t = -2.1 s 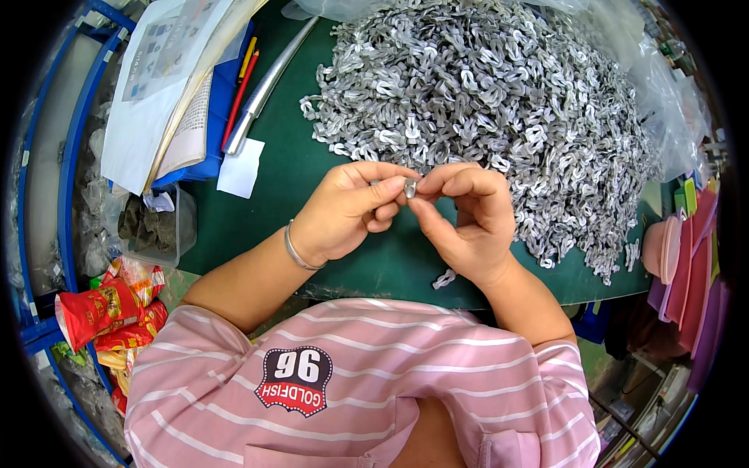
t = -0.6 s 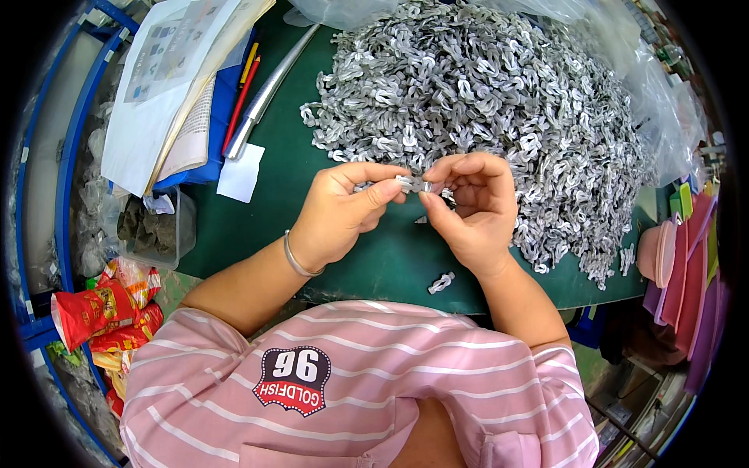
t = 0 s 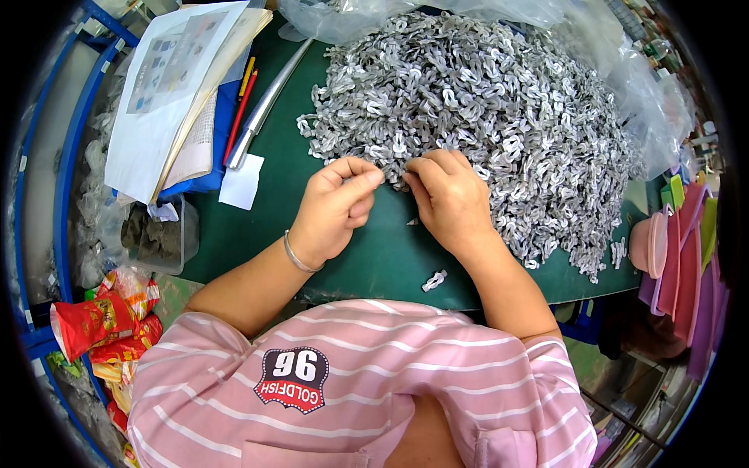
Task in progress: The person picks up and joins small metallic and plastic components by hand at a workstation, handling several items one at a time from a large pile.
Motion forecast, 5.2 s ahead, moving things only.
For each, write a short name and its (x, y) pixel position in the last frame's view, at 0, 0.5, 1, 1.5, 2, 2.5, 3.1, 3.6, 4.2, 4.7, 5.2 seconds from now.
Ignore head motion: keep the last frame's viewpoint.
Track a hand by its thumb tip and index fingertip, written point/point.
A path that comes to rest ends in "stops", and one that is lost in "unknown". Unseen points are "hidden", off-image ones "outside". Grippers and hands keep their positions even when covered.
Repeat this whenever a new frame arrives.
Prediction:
bunch of silver metal clips: (354, 194) (353, 195) (357, 191) (361, 204) (356, 194) (351, 184) (348, 186) (361, 210) (336, 190) (347, 191) (358, 209)
left hand: (374, 177)/(378, 172) (392, 200)/(390, 184) (384, 189)/(393, 179) (375, 173)/(391, 176) (372, 170)/(373, 169) (383, 181)/(383, 171) (381, 185)/(382, 175) (375, 174)/(395, 172) (345, 153)/(348, 160) (386, 190)/(386, 179) (375, 172)/(391, 171)
right hand: (414, 177)/(418, 165) (413, 203)/(407, 194) (416, 203)/(438, 171) (418, 185)/(419, 176) (408, 165)/(408, 156) (403, 185)/(399, 169) (406, 188)/(400, 176) (408, 186)/(418, 159) (409, 188)/(405, 179) (405, 192)/(400, 185) (407, 187)/(419, 161)

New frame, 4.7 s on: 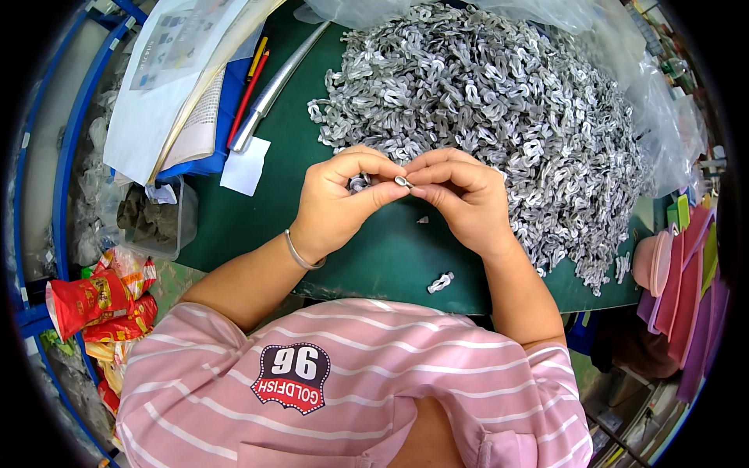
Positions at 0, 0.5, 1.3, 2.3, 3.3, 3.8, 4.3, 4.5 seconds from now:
bunch of silver metal clips: (359, 183) (369, 202) hidden (420, 210) (416, 204) (414, 215) (412, 231) (418, 210)
silver metal clip: hidden (450, 193) (450, 193) (473, 227) (474, 198) (459, 224) (459, 222) hidden
left hand: (401, 184)/(401, 172) (390, 165)/(406, 165) (408, 199)/(411, 189) (452, 224)/(455, 216) (450, 211)/(454, 201) (449, 230)/(455, 216) (441, 208)/(455, 206) (420, 158)/(444, 178)
right hand: (420, 188)/(415, 180) (424, 183)/(439, 157) (462, 151)/(466, 142) (477, 237)/(493, 226) (484, 212)/(491, 203) (467, 225)/(468, 217) (456, 234)/(491, 213) (480, 227)/(507, 207)

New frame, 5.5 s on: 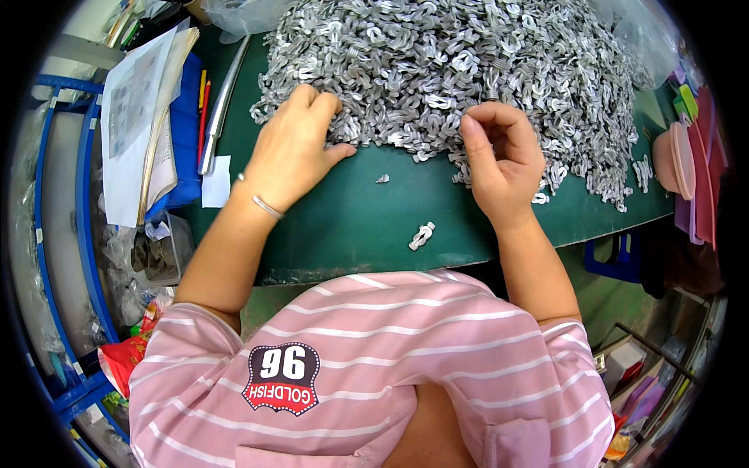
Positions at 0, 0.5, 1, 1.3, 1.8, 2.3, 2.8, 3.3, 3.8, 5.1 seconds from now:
silver metal clip: hidden hidden hidden hidden hidden hidden (355, 149) (352, 140) (296, 139) hidden
left hand: (343, 138)/(340, 107) (310, 131)/(281, 101) (310, 136)/(295, 128) (293, 133)/(263, 118) (320, 152)/(311, 142) (326, 148)/(323, 141) (350, 159)/(346, 144) (337, 144)/(346, 131) (286, 121)/(303, 113) (328, 159)/(330, 140)
right hand: (464, 125)/(469, 118) (401, 185)/(399, 179) outside outside (377, 144)/(368, 131) (369, 134)/(367, 126) (368, 140)/(360, 137) (360, 153)/(365, 115) (382, 142)/(376, 136) (366, 155)/(363, 143)

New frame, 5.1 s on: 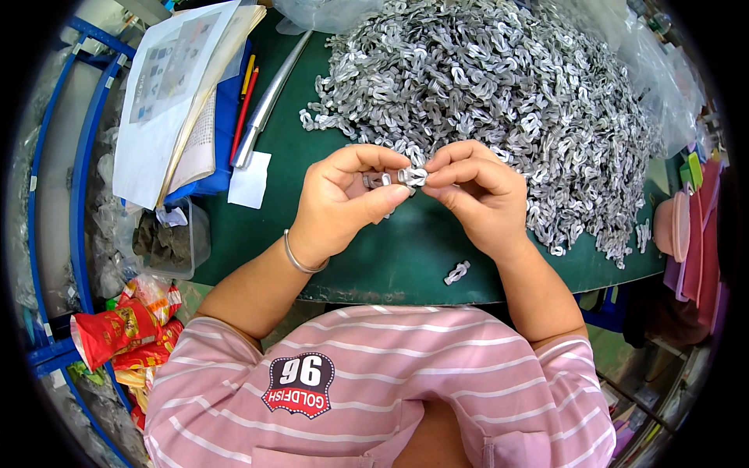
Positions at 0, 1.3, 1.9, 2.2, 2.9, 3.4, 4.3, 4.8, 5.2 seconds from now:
bunch of silver metal clips: (374, 180) (358, 182) hidden hidden (326, 155) (356, 186) (363, 188) (327, 174) (347, 178)
silver metal clip: (412, 177) (395, 168) (653, 248) hidden hidden hidden hidden hidden hidden
left hand: (399, 187)/(403, 168) (387, 188)/(380, 180) (311, 139)/(323, 140) (290, 124)/(304, 117) (358, 148)/(353, 143) (394, 192)/(393, 178) (391, 183)/(403, 182) (333, 131)/(341, 144) (379, 175)/(381, 172)
right hand: (432, 190)/(433, 179) (410, 187)/(413, 179) (649, 251)/(654, 250) (658, 223)/(660, 221) (407, 210)/(401, 203) (415, 190)/(418, 176) (412, 196)/(433, 157) (394, 202)/(397, 187) (409, 185)/(412, 171)

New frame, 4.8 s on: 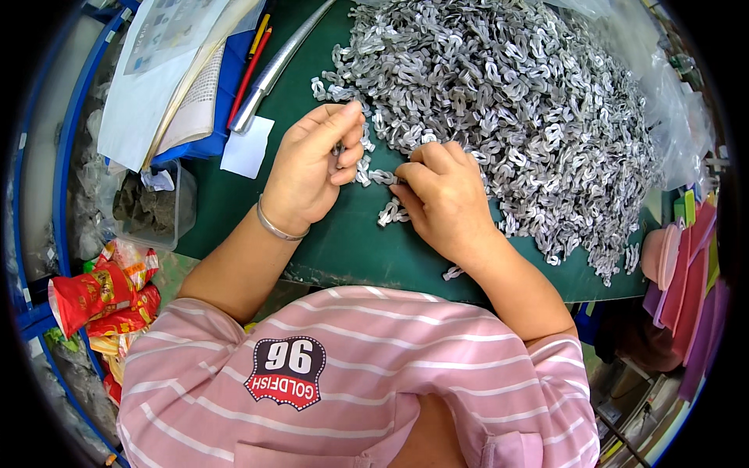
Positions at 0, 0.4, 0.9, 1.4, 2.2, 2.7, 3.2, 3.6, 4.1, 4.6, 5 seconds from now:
bunch of silver metal clips: (338, 150) (359, 157) (368, 165) (369, 164) (355, 154) (365, 170) (384, 187) (373, 177) (359, 159) (366, 171) (359, 164)
left hand: (352, 105)/(358, 120) (394, 159)/(395, 156) (404, 177)/(401, 157) (400, 167)/(407, 164) (393, 165)/(393, 146) (406, 177)/(407, 166) (398, 153)/(418, 165) (387, 140)/(391, 156) (390, 153)/(390, 157) (408, 183)/(404, 166) (403, 168)/(401, 162)
right hand: (403, 189)/(408, 174) (425, 174)/(431, 161) (423, 180)/(421, 173) (422, 188)/(438, 161) (420, 182)/(424, 175) (422, 185)/(428, 179) (432, 180)/(444, 160) (427, 199)/(427, 188) (430, 181)/(434, 167) (428, 187)/(424, 176) (430, 186)/(440, 161)

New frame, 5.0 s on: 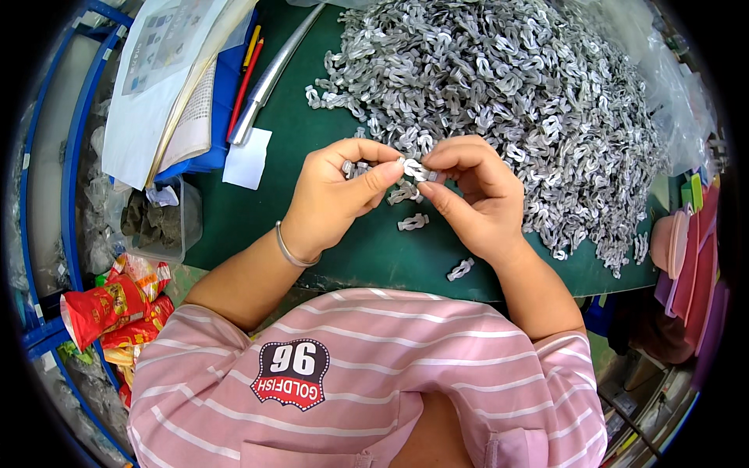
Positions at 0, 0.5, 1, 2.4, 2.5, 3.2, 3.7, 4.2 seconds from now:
left hand: (399, 171)/(397, 165) (360, 128)/(370, 138) (407, 190)/(396, 174) (395, 173)/(404, 154) (395, 173)/(403, 154) (361, 141)/(388, 143) outside (361, 135)/(344, 111)
right hand: (427, 187)/(435, 161) (423, 190)/(417, 177) (426, 182)/(431, 171) (430, 189)/(450, 161) (428, 189)/(448, 163) (450, 170)/(456, 164) (471, 145)/(473, 138) (421, 207)/(433, 200)

